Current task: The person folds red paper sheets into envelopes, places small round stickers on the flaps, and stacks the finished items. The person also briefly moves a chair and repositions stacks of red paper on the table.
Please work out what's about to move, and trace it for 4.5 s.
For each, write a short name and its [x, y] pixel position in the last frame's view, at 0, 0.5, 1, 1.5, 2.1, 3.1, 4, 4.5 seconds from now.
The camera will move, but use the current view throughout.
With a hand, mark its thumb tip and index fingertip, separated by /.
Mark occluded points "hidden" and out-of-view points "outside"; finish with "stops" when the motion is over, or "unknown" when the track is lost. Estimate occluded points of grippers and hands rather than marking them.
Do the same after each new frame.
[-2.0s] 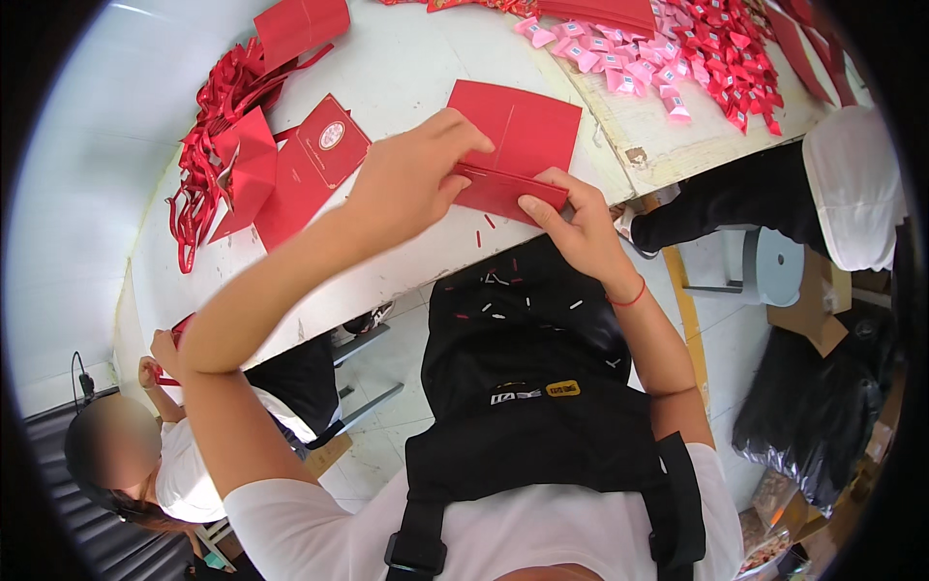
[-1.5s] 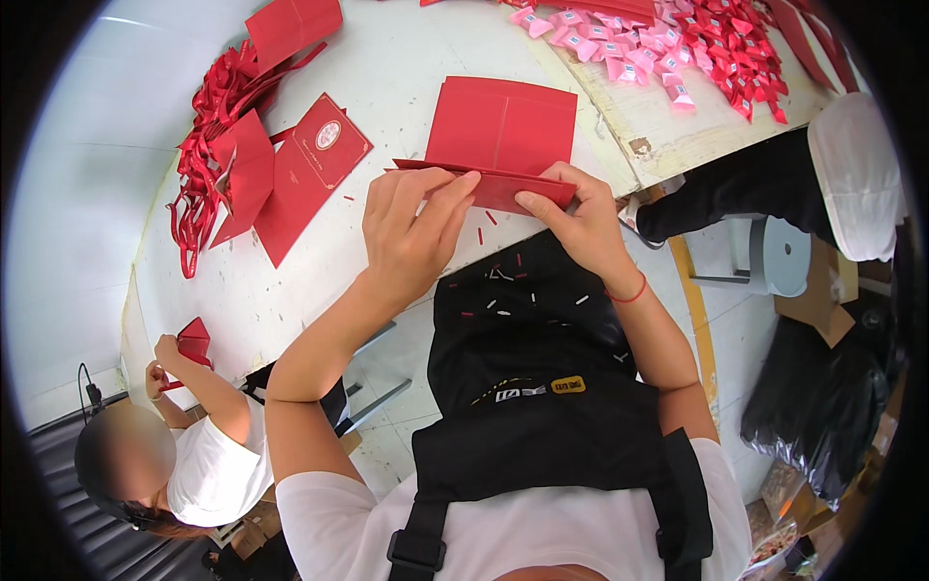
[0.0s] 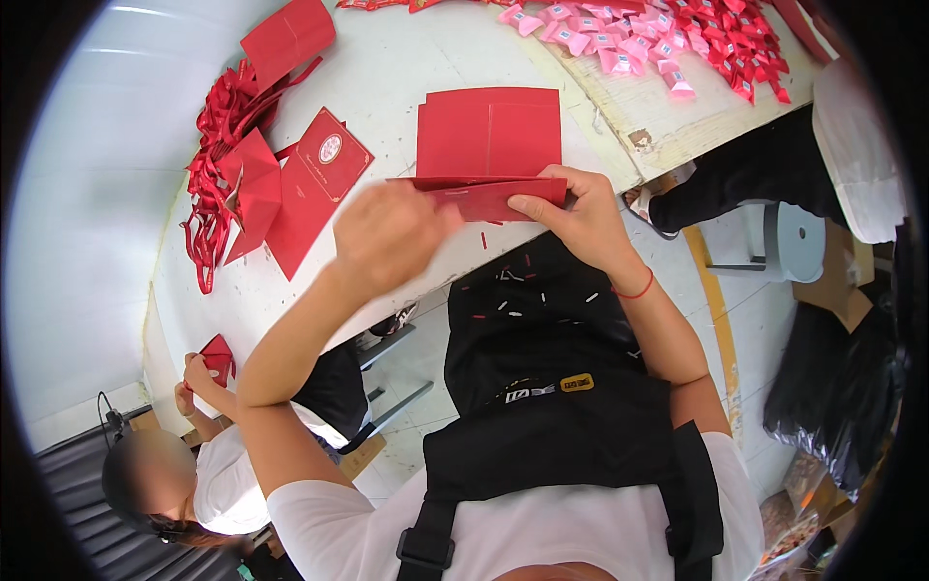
red folded paper sheets: [488, 157] [486, 160] [466, 183] [473, 179] [444, 174] [472, 188] [491, 173] [449, 180]
left hand: [461, 231]/[442, 240] [455, 216]/[456, 209] [456, 263]/[448, 243] [445, 235]/[439, 225] [443, 212]/[452, 193] [446, 142]/[428, 113] [391, 229]/[370, 211] [405, 235]/[391, 202]
right hand: [517, 205]/[520, 195] [519, 224]/[523, 212] [518, 232]/[521, 214] [508, 248]/[509, 214] [477, 209]/[459, 186] [590, 183]/[593, 184] [570, 209]/[553, 177] [541, 187]/[546, 111]

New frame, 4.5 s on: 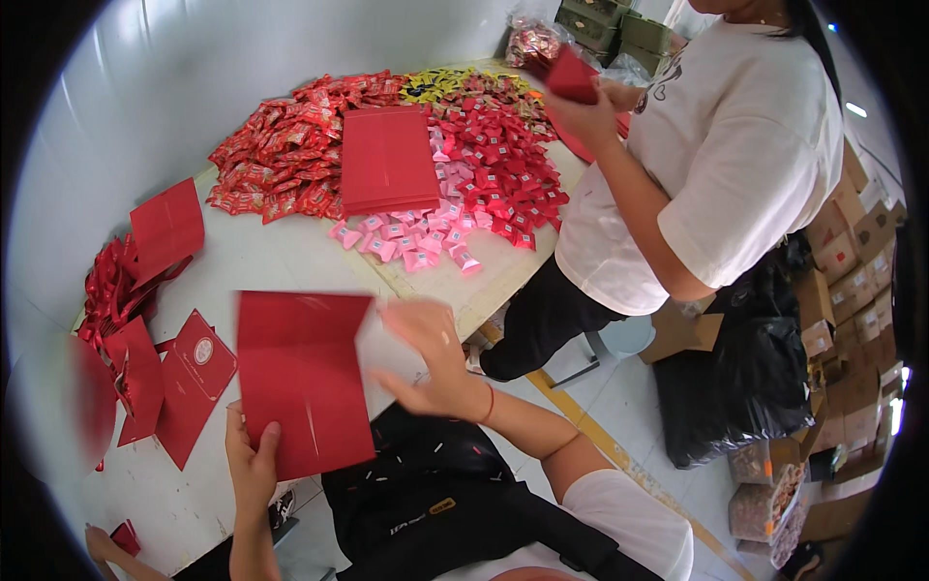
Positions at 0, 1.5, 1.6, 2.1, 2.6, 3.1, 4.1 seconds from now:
red folded paper sheets: [305, 381] [299, 395] [299, 395] [294, 394] [298, 397] [296, 398] [266, 366]
left hand: [279, 427]/[264, 400] [320, 483]/[297, 458] [314, 481]/[294, 455] [295, 470]/[274, 447] [286, 468]/[285, 458] [283, 470]/[281, 455] [321, 359]/[321, 330]
right hand: [371, 378]/[364, 326] [376, 419]/[346, 393] [377, 418]/[348, 394] [377, 408]/[349, 387] [369, 412]/[350, 378] [374, 401]/[346, 380] [326, 371]/[339, 362]

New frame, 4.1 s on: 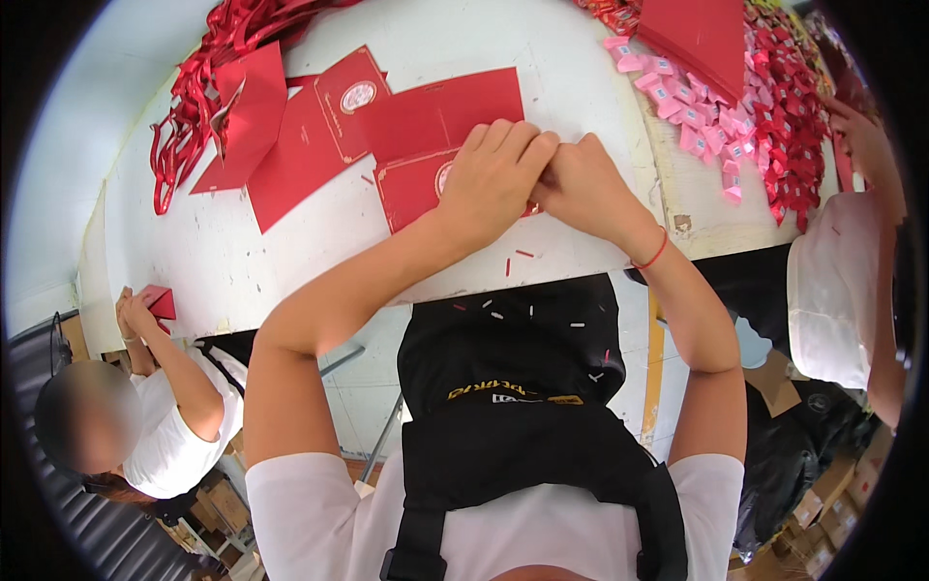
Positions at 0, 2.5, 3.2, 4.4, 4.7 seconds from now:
red folded paper sheets: [444, 145] [441, 153] [442, 158] [432, 162] [428, 164]
left hand: [524, 171]/[550, 141] [406, 239]/[403, 230] [442, 238]/[447, 235] [415, 171]/[422, 167] [427, 186]/[435, 188]

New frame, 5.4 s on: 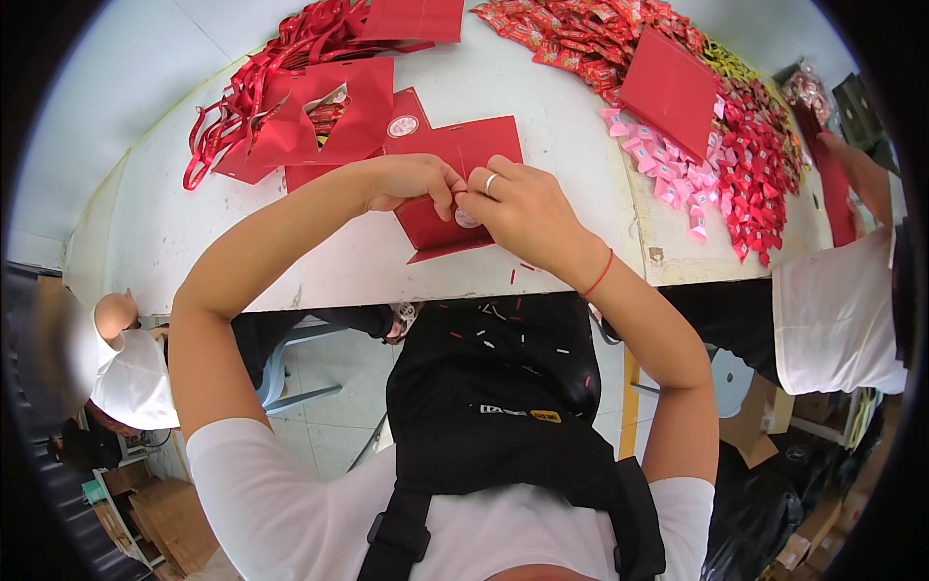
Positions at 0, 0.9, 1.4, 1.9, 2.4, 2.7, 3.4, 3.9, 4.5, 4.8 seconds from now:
red folded paper sheets: [459, 183] [481, 201] [488, 209] [552, 211] [549, 238] [549, 252] [518, 189] [524, 219] outside [384, 3]
red paper sheet with round emblem: [380, 150] [380, 150] [380, 150] [380, 150] [380, 150] [380, 150] [380, 150] [380, 150] [380, 150] [386, 119]
left hand: [445, 217]/[462, 212] [456, 229]/[462, 219] [479, 180]/[458, 136] [509, 209]/[504, 163] [459, 228]/[515, 200] [518, 313]/[522, 220] [485, 255]/[460, 218] [487, 258]/[422, 215] [416, 29]/[400, 21] [437, 167]/[412, 109]
right hand: [478, 209]/[475, 203] [538, 283]/[544, 282] [560, 296]/[565, 245] [546, 269]/[572, 207] [579, 242]/[575, 209] [556, 253]/[536, 218] [649, 215]/[568, 182] [558, 256]/[568, 234] [556, 242]/[558, 206] [548, 248]/[544, 221]

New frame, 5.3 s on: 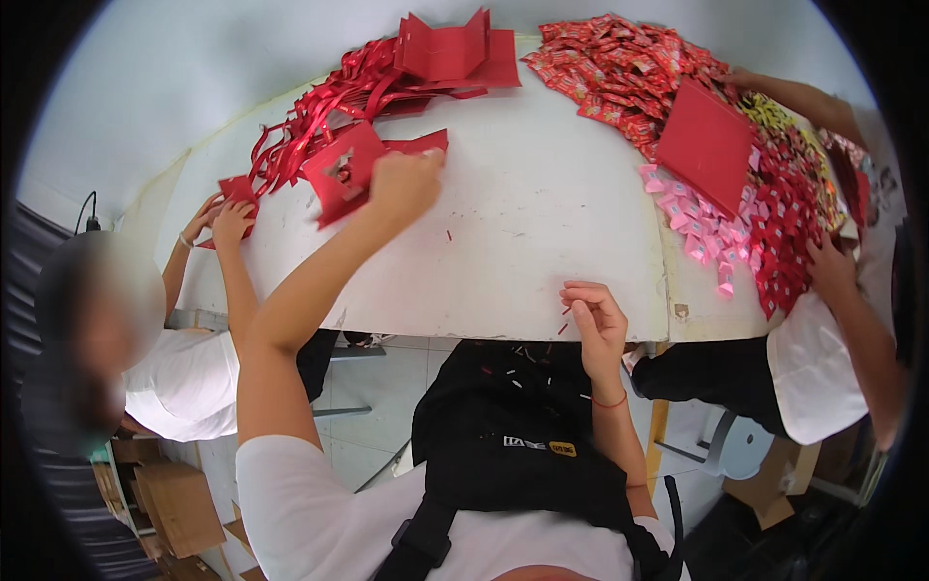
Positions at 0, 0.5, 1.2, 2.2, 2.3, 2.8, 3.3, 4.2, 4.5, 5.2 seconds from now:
red paper sheet with round emblem: [411, 153] [544, 254] [552, 285] [546, 274] [547, 273] [548, 303] [548, 303] [549, 271] stops
left hand: [431, 175]/[428, 170] [455, 191]/[452, 183] [518, 362]/[521, 354] [527, 336]/[527, 327] [527, 333]/[528, 325] [501, 373]/[512, 363] [482, 343]/[490, 337] [501, 300]/[489, 278] [528, 293]/[500, 241] [527, 282]/[531, 245]
right hand: [573, 303]/[568, 291] [595, 324]/[632, 263] [556, 375]/[555, 370] [571, 347]/[562, 341] [581, 344]/[578, 338] [611, 356]/[598, 340] [610, 349]/[602, 340] [601, 310]/[615, 303] [595, 301]/[611, 294] [591, 310]/[607, 292]

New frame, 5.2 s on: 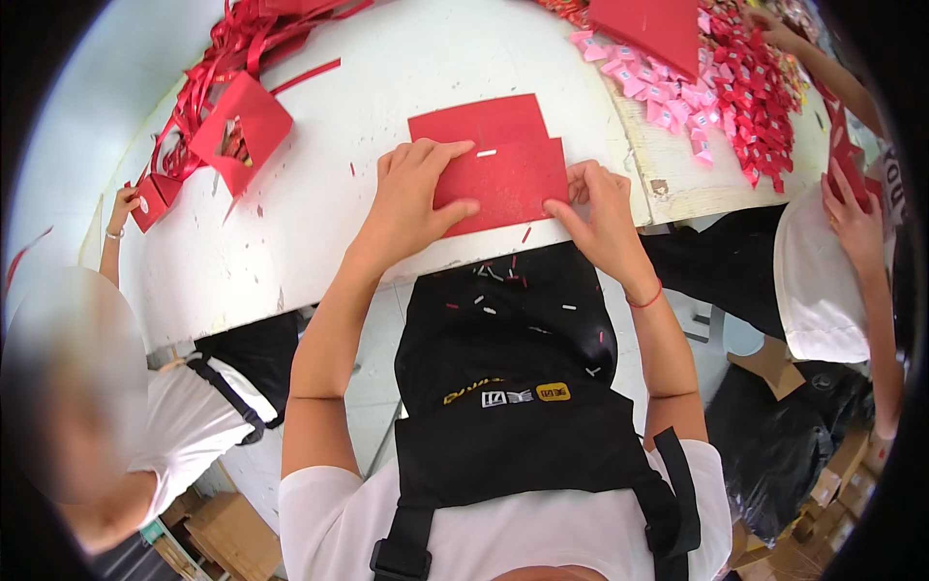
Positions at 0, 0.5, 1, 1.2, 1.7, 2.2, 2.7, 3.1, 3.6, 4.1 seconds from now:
red paper sheet with round emblem: [491, 164] [505, 176] [477, 187] [474, 185] [443, 202] [497, 233] [499, 229] [491, 226] [488, 226] [489, 218]
left hand: [464, 192]/[457, 148] [492, 208]/[493, 182] [502, 224]/[499, 197] [500, 222]/[490, 196] [505, 228]/[486, 195] [417, 327]/[436, 259] [430, 280]/[438, 272] [428, 281]/[437, 277] [427, 282]/[436, 275] [432, 270]/[415, 259]
right hand: [550, 205]/[563, 180] [508, 208]/[526, 180] [523, 197]/[528, 188] [527, 209]/[536, 199] [566, 268]/[567, 253] [576, 169]/[580, 159] [578, 277]/[561, 258] [570, 266]/[558, 258] [569, 267]/[552, 255] [569, 260]/[561, 249]

